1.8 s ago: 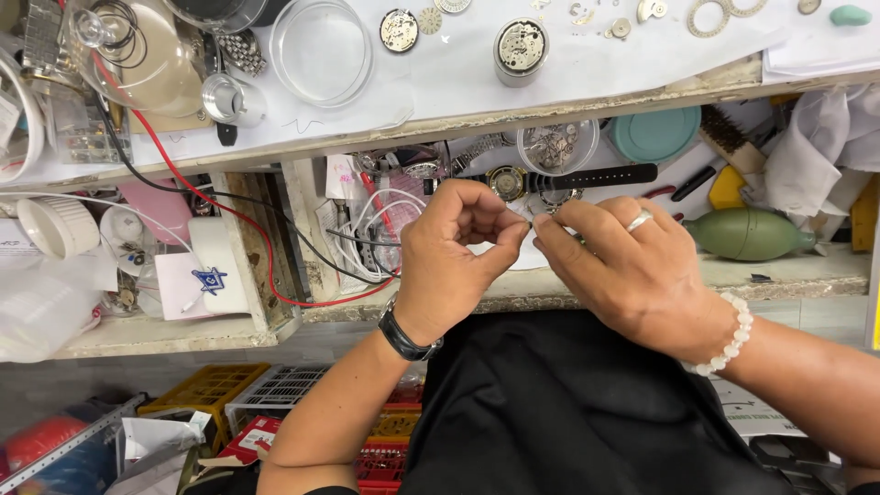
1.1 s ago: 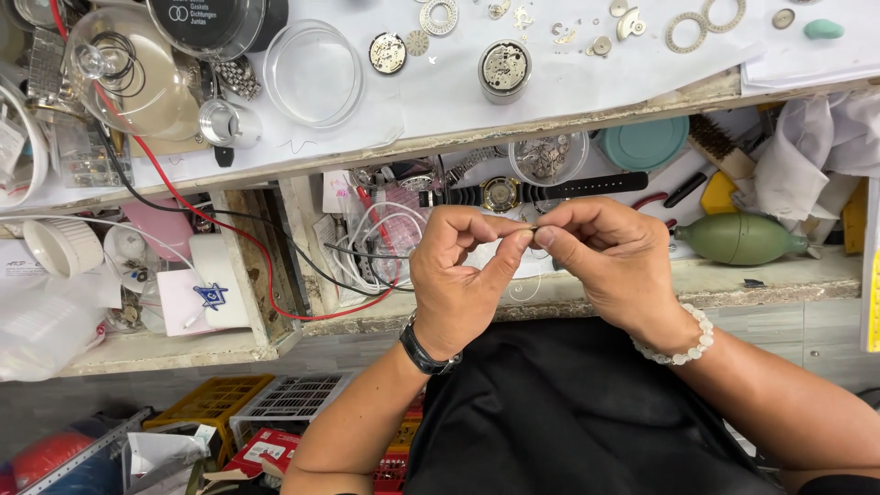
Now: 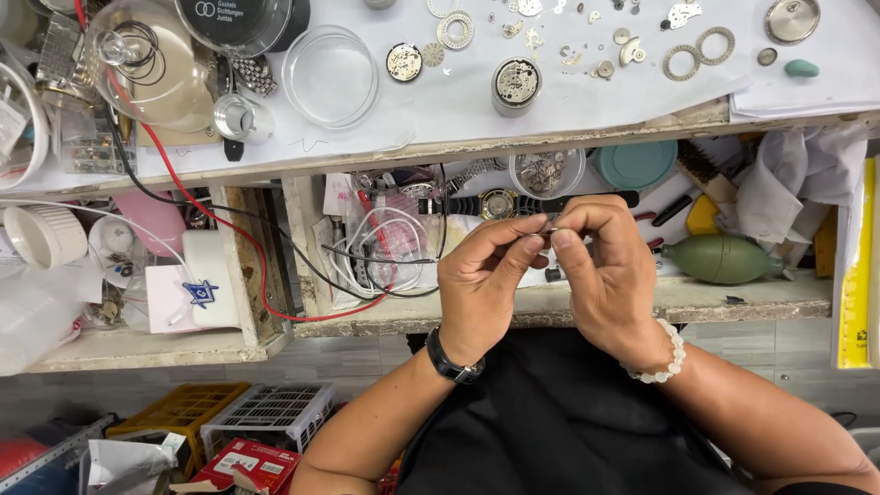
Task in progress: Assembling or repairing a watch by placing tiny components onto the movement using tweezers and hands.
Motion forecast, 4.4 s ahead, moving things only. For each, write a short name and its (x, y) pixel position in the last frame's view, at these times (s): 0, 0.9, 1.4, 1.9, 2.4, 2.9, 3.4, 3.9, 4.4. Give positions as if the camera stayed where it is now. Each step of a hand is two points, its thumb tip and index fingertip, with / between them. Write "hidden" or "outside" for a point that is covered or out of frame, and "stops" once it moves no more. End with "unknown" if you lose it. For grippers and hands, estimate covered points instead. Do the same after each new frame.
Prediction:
small round mainspring barrel with thin spring: (547, 232) (543, 252) (540, 224) (542, 228) (543, 232) (550, 232) (549, 224) (540, 239) (533, 247)
left hand: (539, 239)/(538, 216) (538, 257)/(534, 255) (530, 228)/(528, 232) (535, 227)/(536, 228) (539, 237)/(540, 237) (545, 239)/(546, 238) (545, 255)/(555, 236) (534, 242)/(531, 222) (535, 258)/(537, 244)
right hand: (565, 226)/(562, 228) (551, 257)/(539, 239) (557, 228)/(555, 227) (548, 240)/(550, 223) (548, 246)/(547, 228) (554, 235)/(558, 233) (560, 221)/(559, 221) (543, 245)/(545, 244) (556, 253)/(541, 243)

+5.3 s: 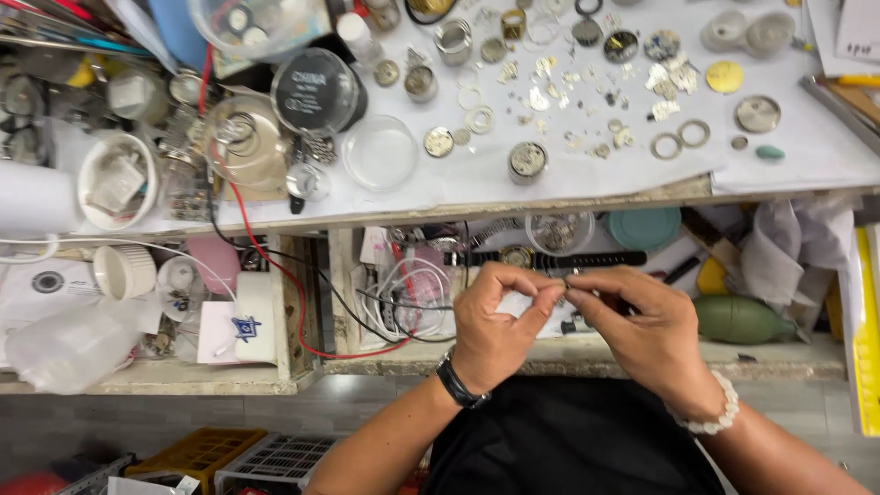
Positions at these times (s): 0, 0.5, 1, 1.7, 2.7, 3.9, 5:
small round mainspring barrel with thin spring: (565, 286) (570, 288) (560, 278) (566, 294) (573, 292) (567, 317) (558, 315)
left hand: (556, 289)/(531, 295) (564, 287)/(535, 305) (582, 344)/(587, 325) (562, 302)/(561, 289) (566, 296)/(554, 285) (559, 327)/(561, 313) (562, 332)/(560, 297)
right hand: (571, 292)/(568, 281) (573, 284)/(576, 275) (571, 281)/(569, 283) (573, 300)/(573, 303) (578, 307)/(574, 287) (565, 327)/(579, 321) (600, 318)/(562, 321)

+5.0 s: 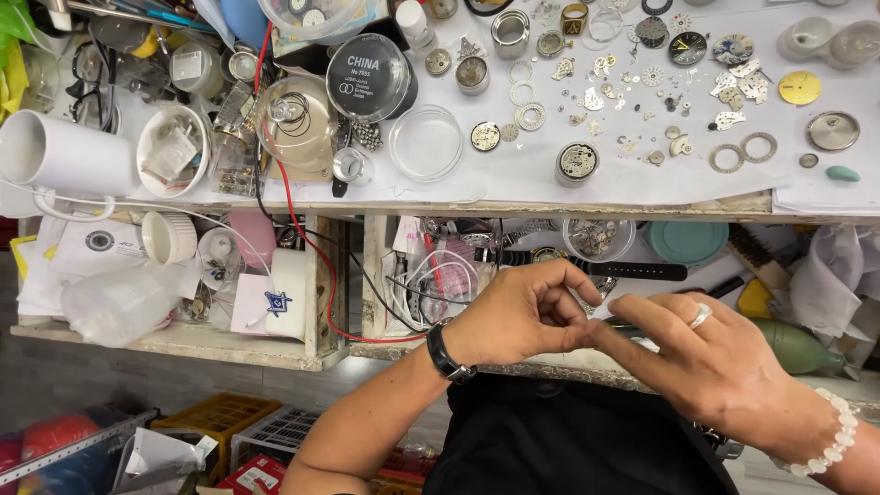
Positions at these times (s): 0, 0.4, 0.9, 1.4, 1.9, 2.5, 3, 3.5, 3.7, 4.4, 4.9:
small round mainspring barrel with thin spring: (593, 320) (600, 288) (607, 295) (614, 291) (597, 298) (576, 315) (585, 278) (596, 279) (607, 278) (591, 304) (593, 279)
left hand: (594, 338)/(595, 303) (595, 297)/(584, 269) (602, 299)/(594, 282) (602, 297)/(619, 283) (591, 302)/(599, 289) (581, 320)/(580, 316) (580, 284)/(565, 263) (590, 279)/(589, 267) (594, 282)/(607, 269) (587, 310)/(587, 294) (587, 289)/(573, 267)
right hand: (637, 328)/(596, 327) (615, 307)/(610, 289) (607, 303)/(613, 290) (615, 296)/(611, 294) (598, 301)/(595, 306) (596, 330)/(583, 311) (596, 292)/(587, 278) (601, 278)/(601, 268) (609, 280)/(603, 280) (593, 313)/(598, 298) (607, 287)/(604, 279)

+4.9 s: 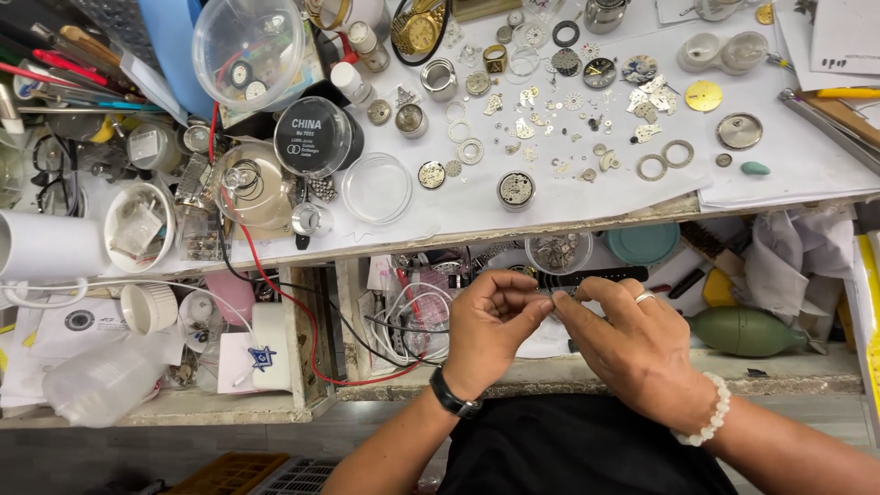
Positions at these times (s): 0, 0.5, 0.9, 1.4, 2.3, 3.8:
small round mainspring barrel with thin spring: (551, 296) (554, 291) (559, 293) (547, 316) (549, 302) (558, 298)
left hand: (549, 306)/(533, 286) (547, 300)/(534, 291) (546, 306)/(556, 290) (541, 327)/(542, 308) (544, 309)/(532, 290) (553, 300)/(542, 278)
right hand: (564, 302)/(559, 295) (560, 300)/(556, 291) (566, 294)/(558, 300) (553, 323)/(555, 314) (561, 314)/(555, 299) (567, 297)/(569, 298)

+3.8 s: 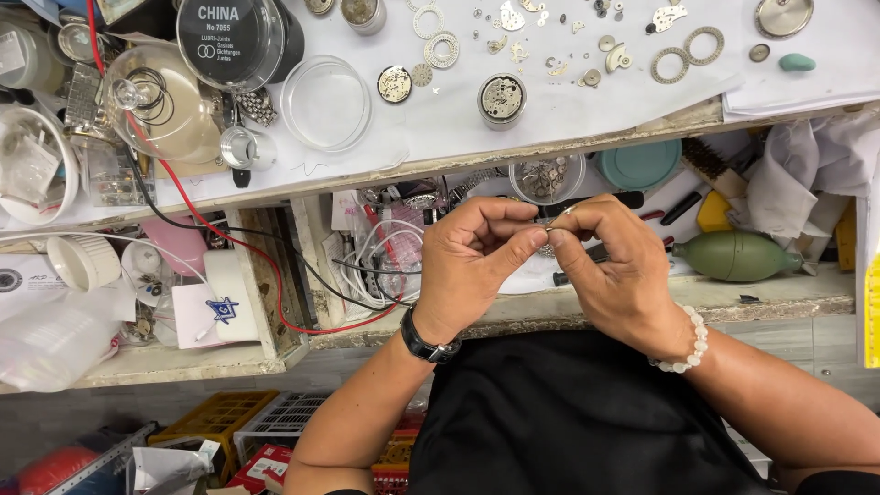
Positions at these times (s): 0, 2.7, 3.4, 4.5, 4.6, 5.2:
small round mainspring barrel with thin spring: (547, 231) hidden hidden (553, 197) (550, 199) (539, 209)
right hand: (557, 229)/(560, 230) (583, 245)/(578, 228) (607, 254)/(598, 243) (566, 186)/(557, 198) (563, 190)/(555, 202) (544, 211)/(545, 204)

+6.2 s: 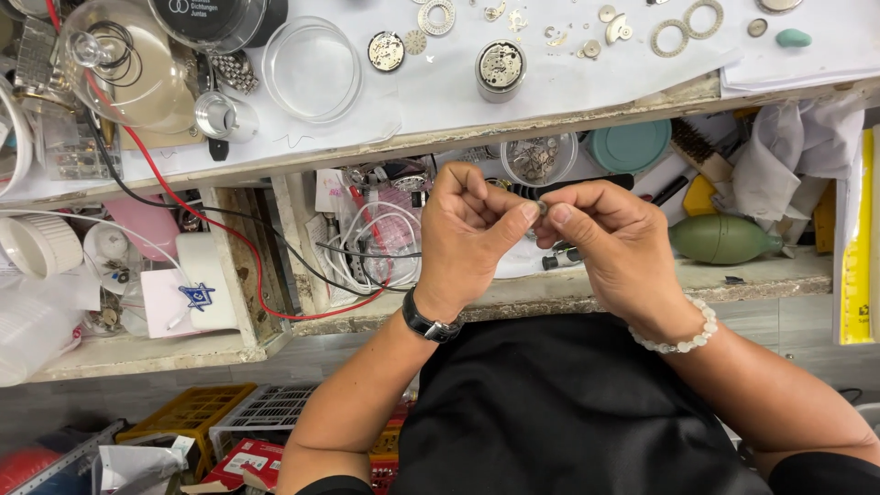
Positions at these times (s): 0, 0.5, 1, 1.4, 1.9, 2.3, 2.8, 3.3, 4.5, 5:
small round mainspring barrel with thin spring: (542, 208) (540, 201) (540, 184) (534, 188) (523, 194) (522, 192) (524, 198) (503, 196) (508, 184) (513, 185)
long steel tweezers: outside outside outside outside outside outside outside outside (793, 180) (693, 144)
left hand: (532, 207)/(485, 192) (529, 203)/(490, 193) (531, 191)/(518, 156) (535, 192)/(532, 171) (525, 200)/(524, 177) (520, 203)/(522, 184) (522, 209)/(522, 190) (506, 207)/(499, 188) (503, 194)/(511, 173) (507, 194)/(517, 175)
right hand: (555, 210)/(550, 203) (559, 200)/(550, 198) (550, 185)/(550, 192) (543, 191)/(542, 197) (545, 211)/(568, 179) (551, 206)/(563, 196) (561, 199)/(560, 196) outside (763, 165)/(787, 130) (662, 133)/(674, 121)

